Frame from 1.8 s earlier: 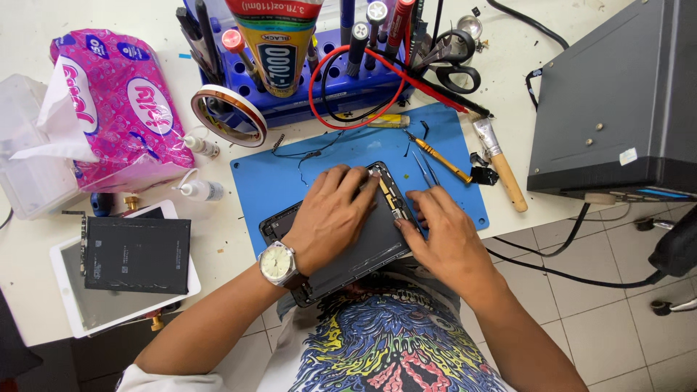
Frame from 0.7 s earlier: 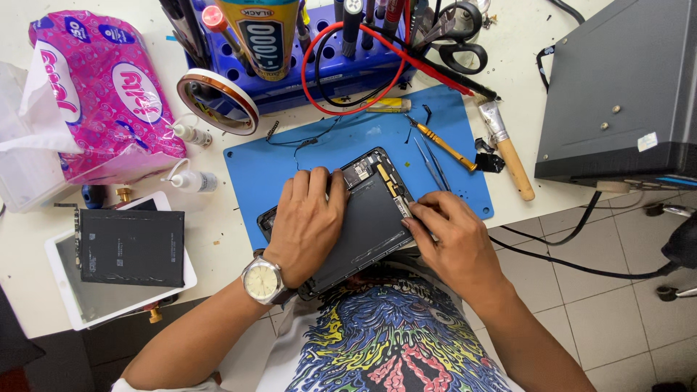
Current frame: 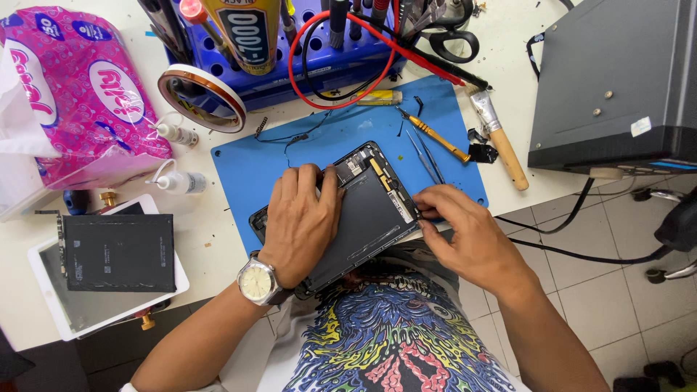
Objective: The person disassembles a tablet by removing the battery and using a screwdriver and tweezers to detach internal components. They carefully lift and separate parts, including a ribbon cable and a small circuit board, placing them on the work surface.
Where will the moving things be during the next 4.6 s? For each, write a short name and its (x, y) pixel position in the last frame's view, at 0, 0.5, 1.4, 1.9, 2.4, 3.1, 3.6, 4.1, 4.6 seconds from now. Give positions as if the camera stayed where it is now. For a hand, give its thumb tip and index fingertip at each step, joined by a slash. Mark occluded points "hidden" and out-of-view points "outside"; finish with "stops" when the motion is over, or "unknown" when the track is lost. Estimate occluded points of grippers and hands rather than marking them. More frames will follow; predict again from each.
blue metal tweezers: (426, 159) (426, 159) (426, 159) (426, 159) (426, 159) (426, 159) (424, 165) (423, 171) (444, 185)
right hand: (423, 223)/(413, 203) (417, 216)/(412, 199) (410, 226)/(412, 212) (414, 226)/(407, 223) (407, 236)/(400, 216) (405, 196)/(407, 179) (334, 182)/(336, 165) (433, 204)/(435, 193) (446, 189)/(430, 168)

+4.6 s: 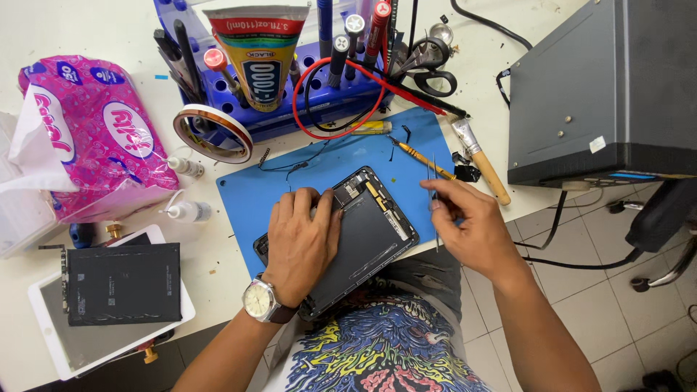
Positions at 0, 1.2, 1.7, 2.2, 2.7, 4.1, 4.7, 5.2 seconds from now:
blue metal tweezers: (435, 201) (463, 240) (458, 252) (427, 262) (440, 254) (449, 213) (448, 219) (437, 216)
small black tape strip: hidden hidden hidden hidden (389, 232) (339, 161) (333, 161) (333, 161)
left hand: (338, 211)/(330, 196) (338, 212)/(330, 194) (338, 214)/(331, 194) (339, 213)/(330, 195) (338, 213)/(330, 196) (326, 174)/(325, 168) (355, 201)/(340, 183) (349, 210)/(337, 190)
right hand: (436, 205)/(421, 187) (423, 233)/(445, 231) (425, 235)/(447, 240) (406, 237)/(418, 245) (405, 238)/(423, 245) (414, 201)/(422, 199) (415, 207)/(423, 206) (407, 204)/(413, 204)

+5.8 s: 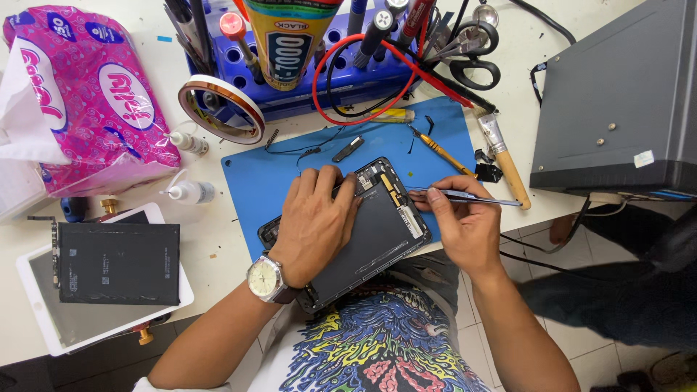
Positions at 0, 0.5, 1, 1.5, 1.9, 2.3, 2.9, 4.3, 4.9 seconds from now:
blue metal tweezers: (466, 198) (466, 198) (463, 207) (462, 209) (464, 208) (464, 215) (456, 237) (429, 200) (442, 170)
left hand: (357, 197)/(351, 179) (359, 196)/(353, 181) (356, 195)/(349, 186) (357, 196)/(347, 188) (357, 195)/(347, 187) (356, 197)/(347, 189) (356, 196)/(346, 189) (355, 197)/(343, 199) (357, 199)/(342, 199)
right hand: (430, 190)/(431, 189) (430, 192)/(431, 190) (431, 197)/(433, 195) (434, 199)/(437, 199) (430, 196)/(434, 194) (431, 201)/(437, 200) (417, 211)/(421, 211) (398, 177)/(401, 177) (405, 172)/(408, 164)

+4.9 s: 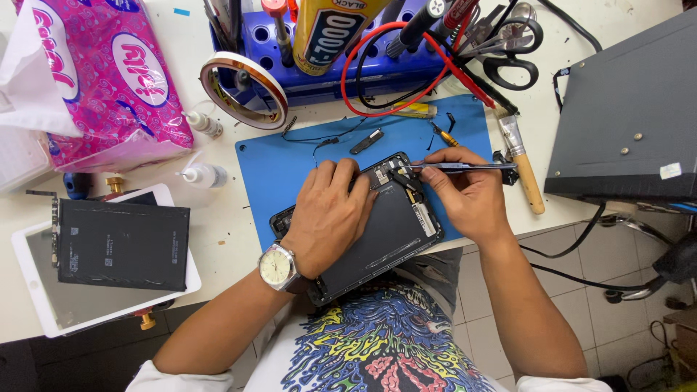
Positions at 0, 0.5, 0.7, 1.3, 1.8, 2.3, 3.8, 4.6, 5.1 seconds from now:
blue metal tweezers: (463, 167) (477, 171) (483, 171) (477, 177) (483, 178) (431, 216) (357, 241) (403, 160) (398, 145)
long logic board with ribbon cable: (374, 177) (374, 177) (374, 177) (374, 177) (374, 177) (374, 177) (319, 216) (351, 205) (363, 206)
small black tape strip: (407, 183) (407, 187) (406, 191) (361, 146) hidden hidden hidden hidden hidden
left hand: (373, 191)/(358, 190) (395, 191)/(390, 181) (394, 197)/(383, 195) (356, 155)/(346, 153) (355, 194)/(344, 178) (266, 220)/(283, 197) (307, 242)/(289, 225) (314, 228)/(318, 221) (359, 205)/(375, 169)
right hand: (424, 167)/(427, 159) (438, 167)/(440, 162) (441, 166)/(441, 160) (438, 174)/(441, 166) (445, 171)/(445, 165) (399, 209)/(391, 197) (334, 217)/(343, 216) (390, 167)/(379, 161) (389, 162)/(388, 166)

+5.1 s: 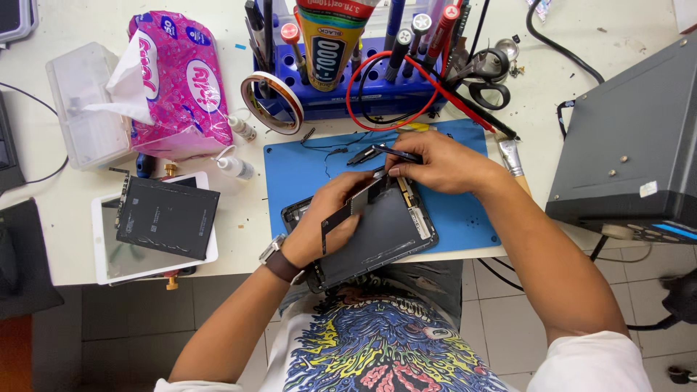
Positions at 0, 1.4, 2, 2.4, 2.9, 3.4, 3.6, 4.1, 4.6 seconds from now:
blue metal tweezers: (399, 155) (414, 141) (417, 139) (411, 165) (412, 177) (418, 175) (418, 175) (417, 164) (424, 159)
long logic board with ribbon cable: (358, 200) (363, 199) (367, 206) (362, 209) (373, 226) (380, 223) (372, 220) (372, 204) (355, 203)
left hand: (359, 202)/(375, 172) (401, 178)/(399, 186) (404, 183)/(405, 183) (396, 190)/(401, 184) (398, 206)/(393, 182) (397, 205)/(393, 193) (396, 209)/(393, 195) (401, 190)/(396, 195) (396, 183)/(390, 190)
right hand: (389, 168)/(389, 172) (407, 150)/(393, 138) (407, 150)/(395, 139) (410, 180)/(401, 177) (404, 184)/(401, 190) (406, 183)/(404, 189) (407, 182)/(405, 188) (404, 173)/(400, 173) (412, 168)/(401, 147)

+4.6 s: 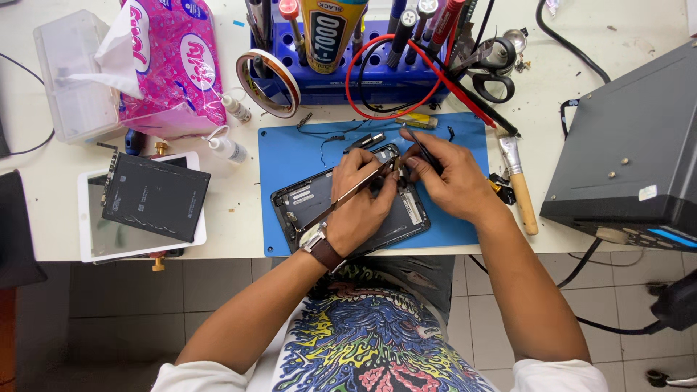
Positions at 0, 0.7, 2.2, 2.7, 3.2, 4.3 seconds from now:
blue metal tweezers: (423, 150) (429, 170) (423, 121) (432, 128) (425, 142) (427, 205)
long logic board with ribbon cable: (351, 193) (288, 172) (304, 162) stops
left hand: (393, 173)/(386, 180) (372, 159)/(377, 164) (335, 162)/(356, 160) (335, 160)/(358, 161) (326, 160)/(358, 149) (284, 159)/(315, 141)
right hand: (410, 159)/(400, 136) (395, 171)/(395, 139) (387, 144)/(399, 136) (396, 138)/(404, 135) (383, 159)/(400, 125) (413, 167)/(417, 159)

